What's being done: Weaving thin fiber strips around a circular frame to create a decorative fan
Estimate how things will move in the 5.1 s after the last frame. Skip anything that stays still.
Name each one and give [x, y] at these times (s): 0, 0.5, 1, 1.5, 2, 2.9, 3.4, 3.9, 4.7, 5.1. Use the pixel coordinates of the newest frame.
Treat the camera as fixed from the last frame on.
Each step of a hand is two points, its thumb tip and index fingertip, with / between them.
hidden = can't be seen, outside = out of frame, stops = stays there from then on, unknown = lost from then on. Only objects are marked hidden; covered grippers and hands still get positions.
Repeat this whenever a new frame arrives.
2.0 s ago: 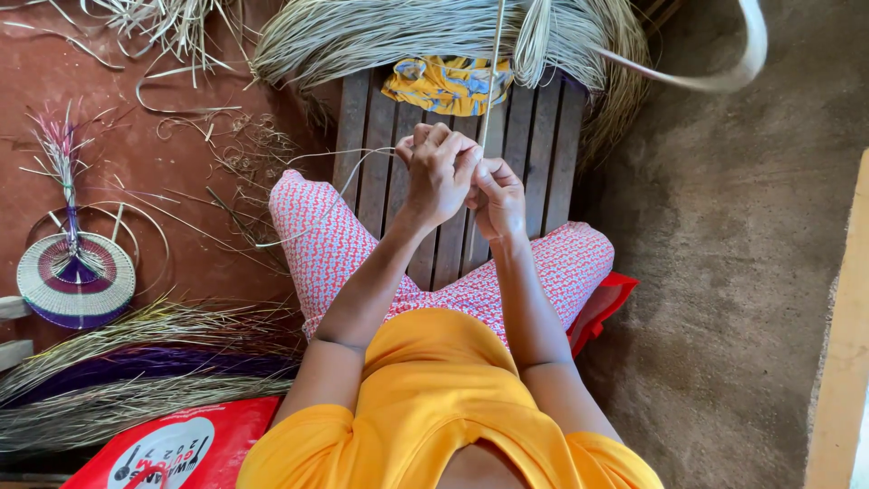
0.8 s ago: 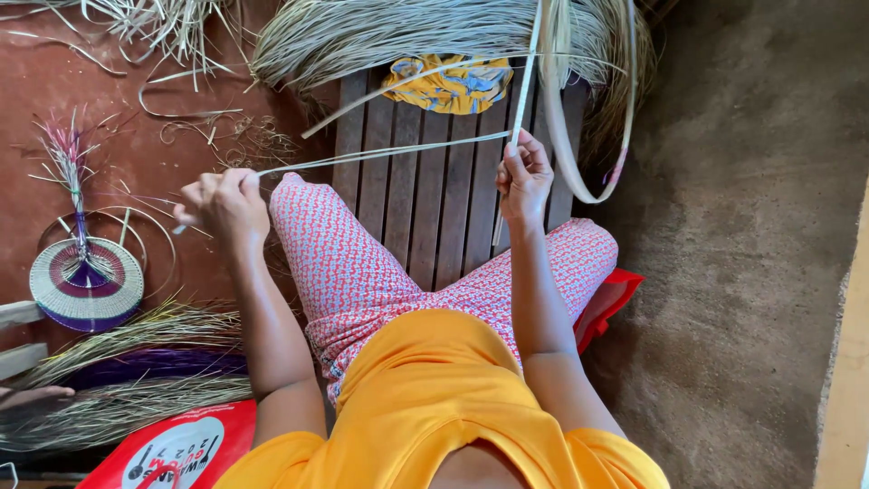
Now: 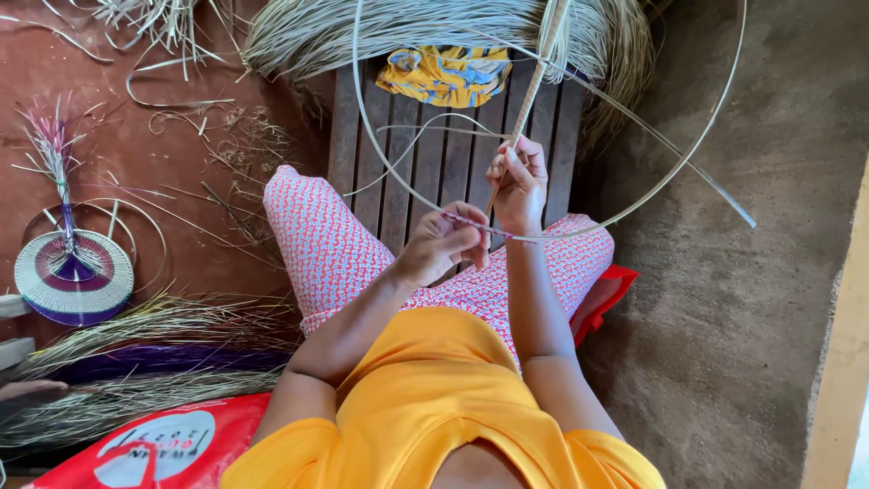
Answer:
circular fan frame with wrapped center stick: [539, 75] [543, 84] [568, 96] [557, 97] [569, 108] [565, 116] [499, 125] [501, 129] [482, 103] [462, 108]
thin pale fiber strip: [421, 130] [410, 132] [414, 139] [407, 158] [415, 161] [422, 141] [397, 155] [396, 161] [392, 182] [401, 172]
left hand: [477, 235]/[486, 221] [483, 206]/[483, 199] [470, 202]/[469, 200] [467, 206]/[466, 205] [471, 212]/[467, 207] [471, 212]/[469, 208] [452, 208]/[451, 210] [456, 213]/[455, 213] [477, 180]/[482, 170] [471, 179]/[474, 177]
right hand: [511, 151]/[515, 142] [510, 175]/[513, 157] [507, 184]/[515, 163] [498, 193]/[507, 172] [516, 184]/[514, 179] [516, 184]/[511, 186] [479, 181]/[476, 187] [482, 186]/[476, 192] [488, 170]/[486, 182] [477, 188]/[488, 184]

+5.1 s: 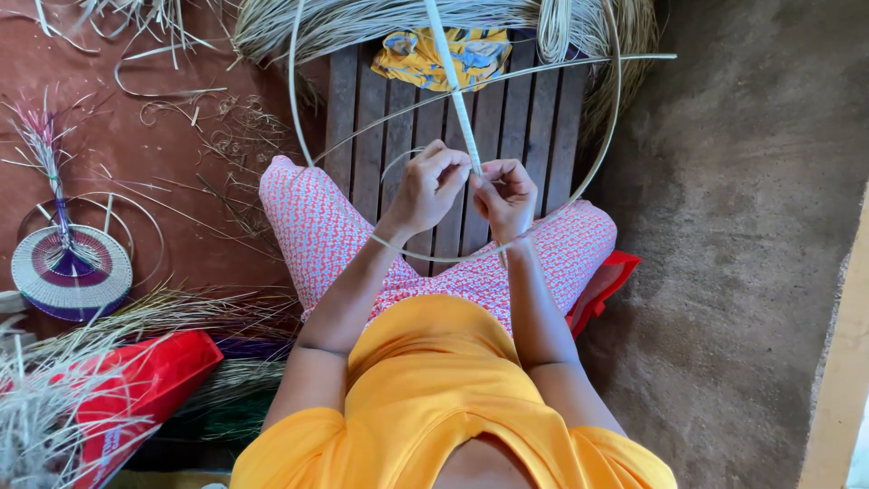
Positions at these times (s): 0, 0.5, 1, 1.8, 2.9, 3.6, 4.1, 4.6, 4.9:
circular fan frame with wrapped center stick: [456, 92] [462, 93] [554, 65] [530, 62] [513, 48] [499, 59] [482, 64] [470, 70] [438, 81]
thin pale fiber strip: [395, 160] [390, 177] [447, 147] [428, 108] [437, 119] [419, 118] [426, 132] [429, 125] [414, 122]
left hand: [467, 166]/[469, 165] [474, 165]/[472, 168] [416, 149]/[411, 153] [368, 78]/[365, 73] [458, 165]/[455, 150] [479, 152]/[466, 147] [474, 149]/[462, 147] [479, 158]/[461, 154] [457, 127]/[448, 88]
right hand: [473, 176]/[484, 171] [477, 182]/[483, 173] [534, 150]/[546, 135] [518, 142]/[523, 135] [492, 150]/[497, 142] [484, 163]/[485, 155] [490, 158]/[479, 159] [481, 151]/[480, 168] [462, 161]/[461, 175]

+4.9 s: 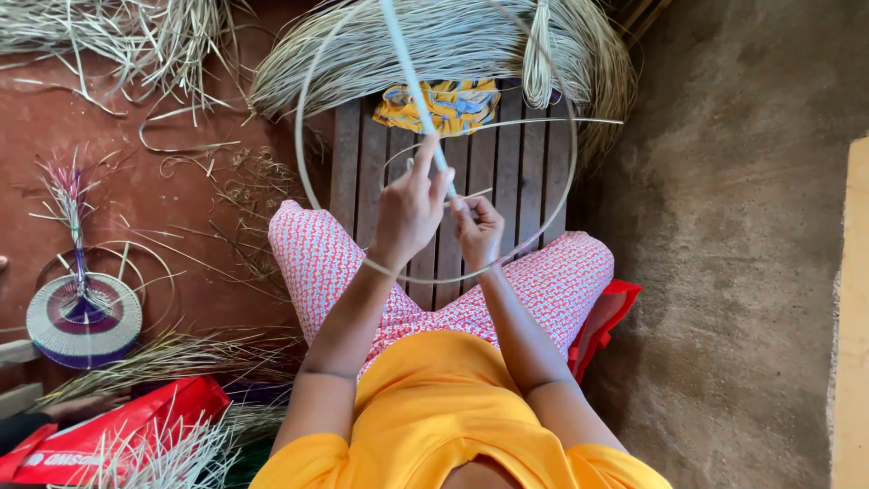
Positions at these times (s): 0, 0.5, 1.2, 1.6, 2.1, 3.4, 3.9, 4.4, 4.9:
circular fan frame with wrapped center stick: [429, 129] [405, 147] [422, 136] [421, 141] [429, 129] [485, 7] outside outside outside
thin pale fiber strip: [410, 166] [407, 190] [407, 171] [407, 174] [413, 163] [425, 167] [387, 106] [425, 38] [424, 65]
left hand: [447, 168]/[437, 134] [442, 217]/[440, 215] [445, 226]/[448, 223] [427, 198]/[432, 206] [428, 189]/[436, 197] [491, 67]/[494, 68] [496, 49]/[498, 55] [492, 51]/[492, 53] [488, 19]/outside
right hand: [457, 200]/[456, 213] [441, 205]/[442, 215] [452, 193]/[453, 206] [451, 198]/[452, 209] [458, 188]/[456, 195] [507, 79]/[506, 93] [510, 67]/[509, 81] [504, 63]/[503, 78] [521, 31]/[518, 46]

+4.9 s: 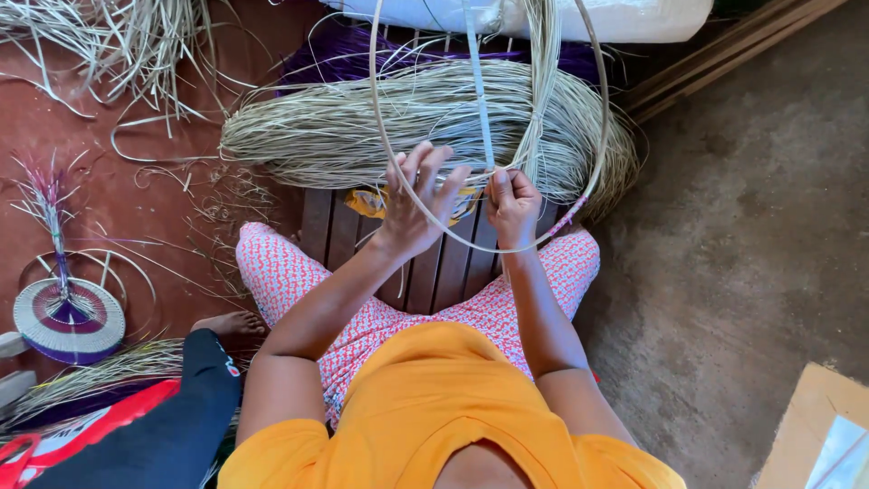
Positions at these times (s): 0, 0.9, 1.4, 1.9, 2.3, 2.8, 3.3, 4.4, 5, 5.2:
circular fan frame with wrapped center stick: [482, 102] [455, 107] [448, 113] [447, 112] [444, 119] [424, 129] [403, 130] [385, 206] [440, 175] [478, 149]
thin pale fiber strip: [380, 234] [404, 261] [456, 273] [420, 268] [466, 282] [432, 264] [429, 274] [422, 280] [391, 202] [381, 192]
left hand: [457, 180]/[466, 170] [463, 193]/[469, 199] [467, 203]/[476, 214] [471, 179]/[464, 172] [440, 192]/[462, 191] [454, 194]/[457, 209] [471, 180]/[465, 175] [460, 227]/[451, 229] [364, 193]/[363, 201] [340, 186]/[331, 188]
right hand: [500, 169]/[494, 184] [485, 172]/[480, 186] [478, 175]/[475, 190] [483, 185]/[480, 202] [480, 181]/[475, 197] [473, 188]/[468, 204] [456, 212]/[465, 222] [455, 242]/[468, 227] [484, 241]/[485, 238] [500, 223]/[501, 219]

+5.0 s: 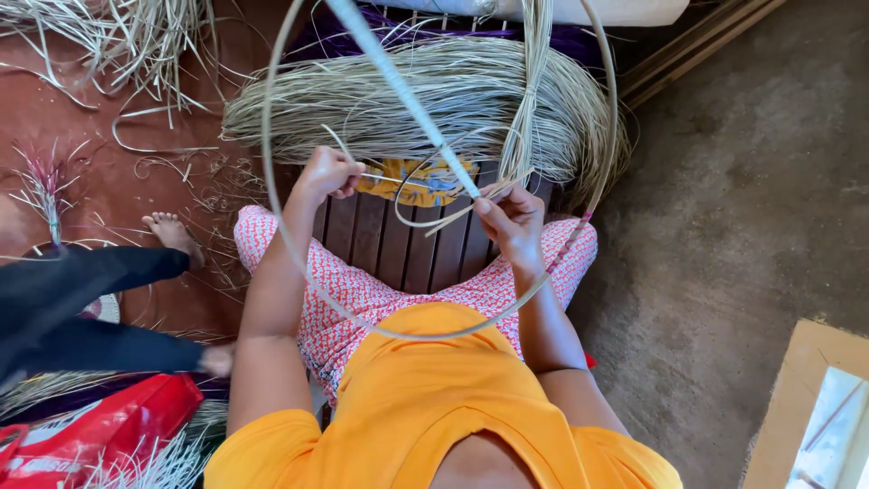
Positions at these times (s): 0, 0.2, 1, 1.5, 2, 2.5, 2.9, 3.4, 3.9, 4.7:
circular fan frame with wrapped center stick: [434, 136] [471, 111] [353, 168] [450, 192] [441, 243] [506, 264] [468, 279] [468, 267] [448, 284] [414, 269]
thin pale fiber strip: [387, 179] [377, 160] [361, 124] [414, 249] [391, 324] [405, 382] [342, 380] [413, 309] [375, 319] [385, 304]
left hand: [360, 170]/[360, 177] [337, 153]/[328, 155] [404, 224]/[400, 227] [425, 284]/[421, 284] [426, 332]/[426, 337] [395, 392]/[391, 349] [439, 339]/[450, 327] [452, 329]/[457, 324] [443, 353]/[445, 351] [413, 322]/[411, 319]
right hand: [477, 201]/[478, 199] [493, 184]/[494, 181] [412, 225]/[414, 222] [450, 268]/[443, 270] [442, 316]/[443, 304] [484, 322]/[483, 310] [454, 344]/[454, 333] [461, 326]/[465, 314] [456, 340]/[458, 334] [427, 332]/[413, 338]

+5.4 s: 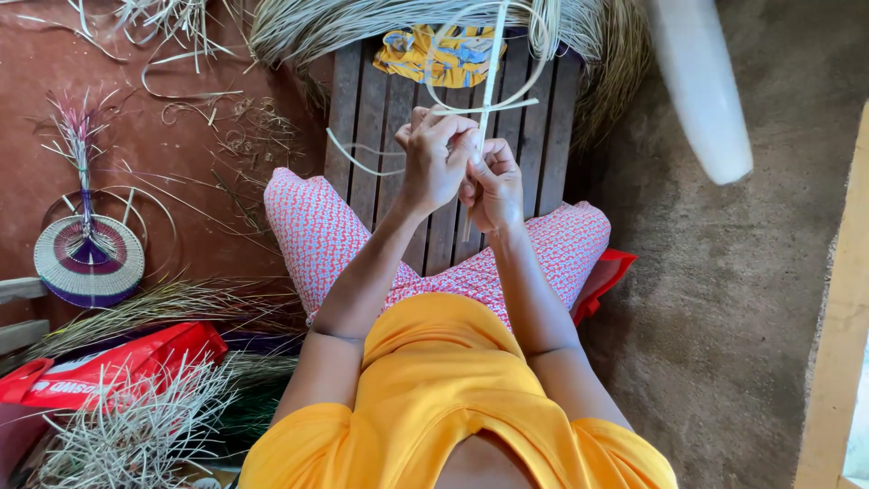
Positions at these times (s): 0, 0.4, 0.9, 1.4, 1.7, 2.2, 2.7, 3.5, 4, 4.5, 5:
circular fan frame with wrapped center stick: [496, 57] [491, 62] [483, 60] [494, 61] [490, 58] [551, 67] [543, 63] [504, 66] [484, 69] [490, 69] [495, 70]
thin pale fiber strip: [373, 168] [379, 151] [375, 180] [370, 175] [363, 182] [448, 167] [467, 143] [376, 175] [368, 187] [376, 177] [380, 174]
left hand: [477, 131]/[476, 132] [474, 131]/[473, 132] [471, 130]/[471, 131] [476, 134]/[476, 135] [475, 137]/[472, 141] [385, 190]/[383, 195] [527, 266]/[534, 257] [473, 157]/[483, 159] [462, 161]/[471, 166] [467, 165]/[474, 165] [442, 129]/[466, 128]
right hand: [475, 154]/[479, 156] [483, 154]/[475, 158] [485, 151]/[468, 163] [480, 148]/[481, 157] [476, 150]/[481, 142] [535, 139]/[543, 127] [533, 147]/[540, 135] [501, 169]/[500, 156] [489, 168]/[486, 157] [497, 165]/[487, 157] [500, 160]/[492, 156]

